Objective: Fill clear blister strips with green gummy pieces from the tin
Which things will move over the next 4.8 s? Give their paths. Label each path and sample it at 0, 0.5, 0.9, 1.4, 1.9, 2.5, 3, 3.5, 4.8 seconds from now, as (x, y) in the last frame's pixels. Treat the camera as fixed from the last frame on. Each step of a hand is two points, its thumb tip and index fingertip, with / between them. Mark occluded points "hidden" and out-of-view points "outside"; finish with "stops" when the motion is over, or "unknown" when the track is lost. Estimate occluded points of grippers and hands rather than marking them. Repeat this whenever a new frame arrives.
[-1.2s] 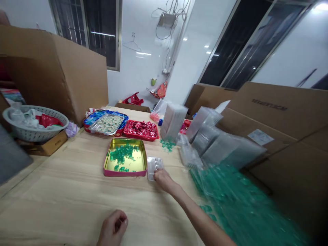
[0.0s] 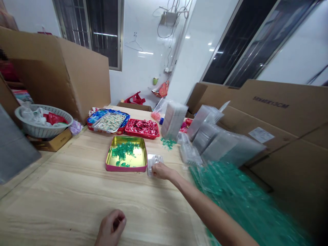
small stack of clear blister trays: (155, 165) (155, 165) (155, 165) (155, 165) (155, 165) (155, 165) (155, 165) (155, 165) (154, 177)
clear blister tray: (155, 164) (154, 167) (130, 199) (119, 199) (115, 199) (68, 197) stops
clear blister tray: hidden hidden hidden (155, 166) (156, 166) (132, 211) (97, 207) (93, 206) hidden
clear blister tray: hidden hidden hidden hidden hidden hidden (155, 166) (155, 166) (109, 216)
left hand: (127, 218)/(125, 225) (125, 216)/(123, 221) (136, 206)/(137, 197) (132, 214)/(134, 198) (128, 209)/(131, 191) (149, 217)/(144, 191) (106, 210)/(111, 189) (103, 209)/(108, 188) (122, 228)/(128, 202)
right hand: (156, 173)/(154, 174) (158, 183)/(156, 183) (143, 196)/(142, 197) (157, 176)/(155, 177) (156, 178)/(155, 177) (157, 176)/(156, 177) (157, 176)/(155, 176) (157, 177)/(155, 177) (155, 189)/(154, 192)

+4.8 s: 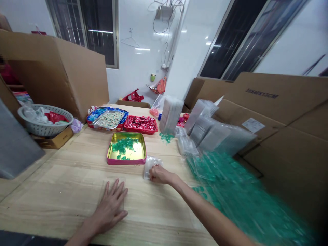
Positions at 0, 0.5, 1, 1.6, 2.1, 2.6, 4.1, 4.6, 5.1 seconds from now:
clear blister tray: (113, 201) (96, 197) (93, 199) hidden hidden hidden hidden hidden hidden
clear blister tray: (153, 167) (156, 164) (156, 167) (157, 166) (136, 203) (124, 205) (102, 202) hidden hidden
left hand: (125, 211)/(129, 190) (108, 203)/(113, 182) (123, 206)/(126, 186) (111, 203)/(113, 186) (125, 201)/(128, 184) (140, 214)/(140, 193) (115, 198)/(112, 181) (103, 173)/(98, 165) (95, 194)/(94, 181)
right hand: (154, 178)/(153, 181) (158, 176)/(157, 177) (160, 179)/(158, 182) (160, 181)/(159, 181) (135, 213)/(137, 211) (159, 176)/(157, 179) unknown

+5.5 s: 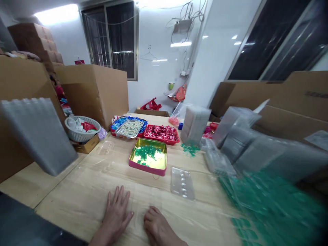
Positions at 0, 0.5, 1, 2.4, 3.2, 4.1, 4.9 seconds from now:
green gummy piece: hidden hidden hidden (150, 169) (152, 167) (154, 175) (156, 190)
left hand: (130, 212)/(131, 193) (147, 214)/(150, 202) (143, 217)/(148, 205) (150, 167)/(149, 170) (150, 166)/(151, 166) (156, 178)/(155, 173) (155, 194)/(153, 184)
right hand: (146, 231)/(147, 234) (155, 171)/(151, 168) (155, 174)/(154, 176) (154, 170)/(153, 169) (153, 167)/(153, 166) (155, 176)/(156, 175) (157, 187)/(159, 189)

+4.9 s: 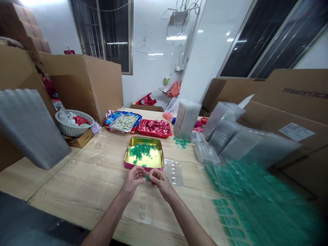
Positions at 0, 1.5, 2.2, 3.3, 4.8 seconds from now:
green gummy piece: (148, 178) (142, 183) (143, 189) stops
left hand: (147, 181)/(145, 173) (144, 180)/(145, 182) (144, 185)/(150, 185) (143, 179)/(142, 180) (148, 194)/(145, 193)
right hand: (148, 175)/(151, 177) (150, 182)/(147, 181) (150, 176)/(147, 177) (146, 182)/(145, 180) (146, 194)/(150, 193)

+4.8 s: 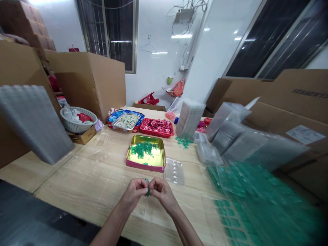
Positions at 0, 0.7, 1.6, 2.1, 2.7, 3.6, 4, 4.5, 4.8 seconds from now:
green gummy piece: (147, 181) (146, 181) (145, 180) (145, 181) (146, 179) (145, 185) (144, 185) stops
left hand: (149, 191)/(147, 190) (146, 185)/(143, 187) (144, 184)/(142, 185) (144, 185)/(141, 186) (146, 179)/(143, 179) (144, 185)/(144, 185) (139, 185)/(142, 184) stops
right hand: (148, 190)/(151, 190) (150, 189)/(152, 188) (145, 189)/(147, 189) (149, 189)/(152, 189) (147, 178)/(150, 179) (150, 184)/(147, 184) (150, 185)/(144, 187) (148, 187)/(142, 189) (146, 188)/(141, 190)

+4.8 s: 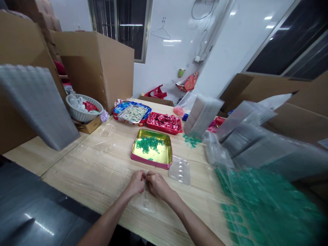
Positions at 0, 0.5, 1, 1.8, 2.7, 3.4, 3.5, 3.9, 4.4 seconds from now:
green gummy piece: hidden hidden hidden hidden (155, 172) (153, 181) (152, 183) (149, 182) (149, 182)
left hand: (144, 180)/(147, 179) (144, 180)/(147, 179) (144, 182)/(148, 183) (144, 180)/(148, 179) (155, 171)/(154, 170) (153, 182)/(151, 179) (152, 183)/(150, 180) (149, 182)/(149, 183) (147, 184)/(150, 184)
right hand: (151, 183)/(146, 185) (155, 184)/(146, 184) (154, 183)/(147, 184) (155, 157)/(152, 157) (156, 174)/(157, 172) (154, 182)/(155, 179) (152, 182)/(154, 180) (148, 180)/(151, 183) (154, 183)/(150, 185)

